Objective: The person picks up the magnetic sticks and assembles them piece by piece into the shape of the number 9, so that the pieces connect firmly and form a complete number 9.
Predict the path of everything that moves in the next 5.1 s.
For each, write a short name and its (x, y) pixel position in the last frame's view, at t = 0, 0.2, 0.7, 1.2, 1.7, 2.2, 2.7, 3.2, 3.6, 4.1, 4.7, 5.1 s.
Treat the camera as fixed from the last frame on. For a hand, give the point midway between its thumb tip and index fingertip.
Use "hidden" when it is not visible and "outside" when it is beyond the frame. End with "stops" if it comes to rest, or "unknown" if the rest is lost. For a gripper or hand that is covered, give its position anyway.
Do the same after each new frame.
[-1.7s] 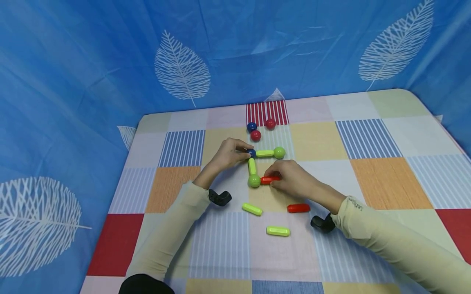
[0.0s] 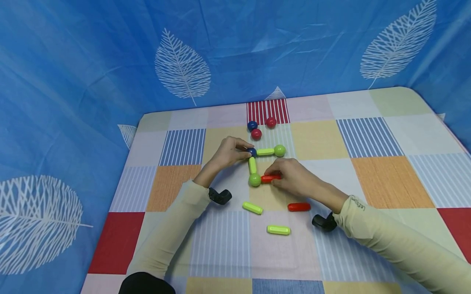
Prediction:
red magnetic stick: (299, 207) (299, 207) (299, 207) (299, 207) (299, 207) (298, 207) (299, 212) (300, 202) (296, 175) (290, 159) (287, 161) (283, 162)
right hand: (270, 179) (270, 179) (272, 177) (279, 172) (286, 178) (298, 199) (300, 215) (298, 204) (297, 175) (290, 158) (287, 159) (285, 159)

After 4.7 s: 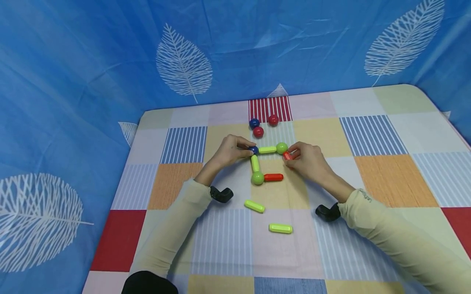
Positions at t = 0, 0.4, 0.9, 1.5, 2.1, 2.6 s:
right hand: (290, 157) (288, 158) (286, 159) (287, 159) (294, 148) (289, 123)

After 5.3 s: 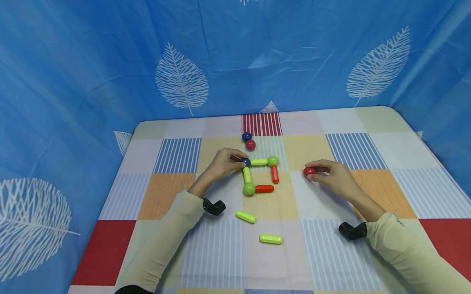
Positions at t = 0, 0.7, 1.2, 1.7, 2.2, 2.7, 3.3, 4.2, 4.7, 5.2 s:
red magnetic ball: (310, 172) (287, 185) (283, 187) stops
left hand: (248, 162) (248, 161) (248, 161) (248, 161) (248, 161) (249, 169) (253, 189) stops
right hand: (310, 172) (287, 186) (280, 189) (279, 188) (277, 188) (278, 188) (278, 187) (277, 187) (282, 169) (272, 159)

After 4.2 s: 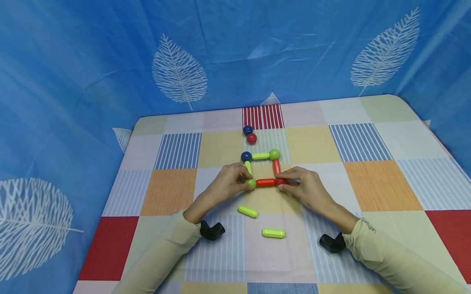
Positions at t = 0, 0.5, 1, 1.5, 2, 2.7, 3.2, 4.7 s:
right hand: (279, 182) (284, 164) (274, 153) (275, 153) (275, 153) (276, 154) (275, 154) (269, 235)

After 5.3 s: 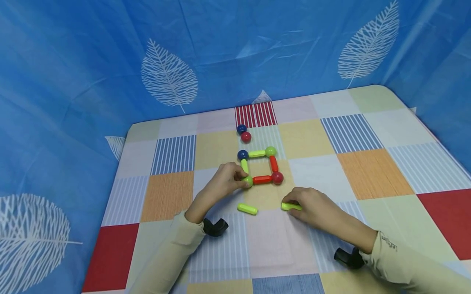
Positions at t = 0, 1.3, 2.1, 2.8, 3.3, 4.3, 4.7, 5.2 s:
lime green magnetic stick: (292, 207) (283, 193) stops
left hand: (250, 183) (251, 182) (251, 182) (251, 181) (251, 182) (251, 181) (251, 181) (243, 138)
right hand: (288, 209) (285, 190) (284, 191) (283, 192) (287, 170) (270, 149) stops

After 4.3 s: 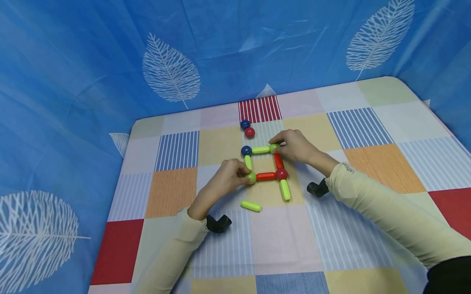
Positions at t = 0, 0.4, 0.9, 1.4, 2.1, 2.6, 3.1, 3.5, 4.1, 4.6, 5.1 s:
blue magnetic ball: (245, 125) (245, 125) (245, 125) (247, 125) (227, 134) (214, 159) (220, 197) (232, 224) (272, 234) (287, 221) (290, 211)
left hand: (254, 179) (254, 179) (246, 135) (252, 123) (231, 131) (220, 157) (225, 199) (239, 226) (280, 236) (293, 223) (297, 214)

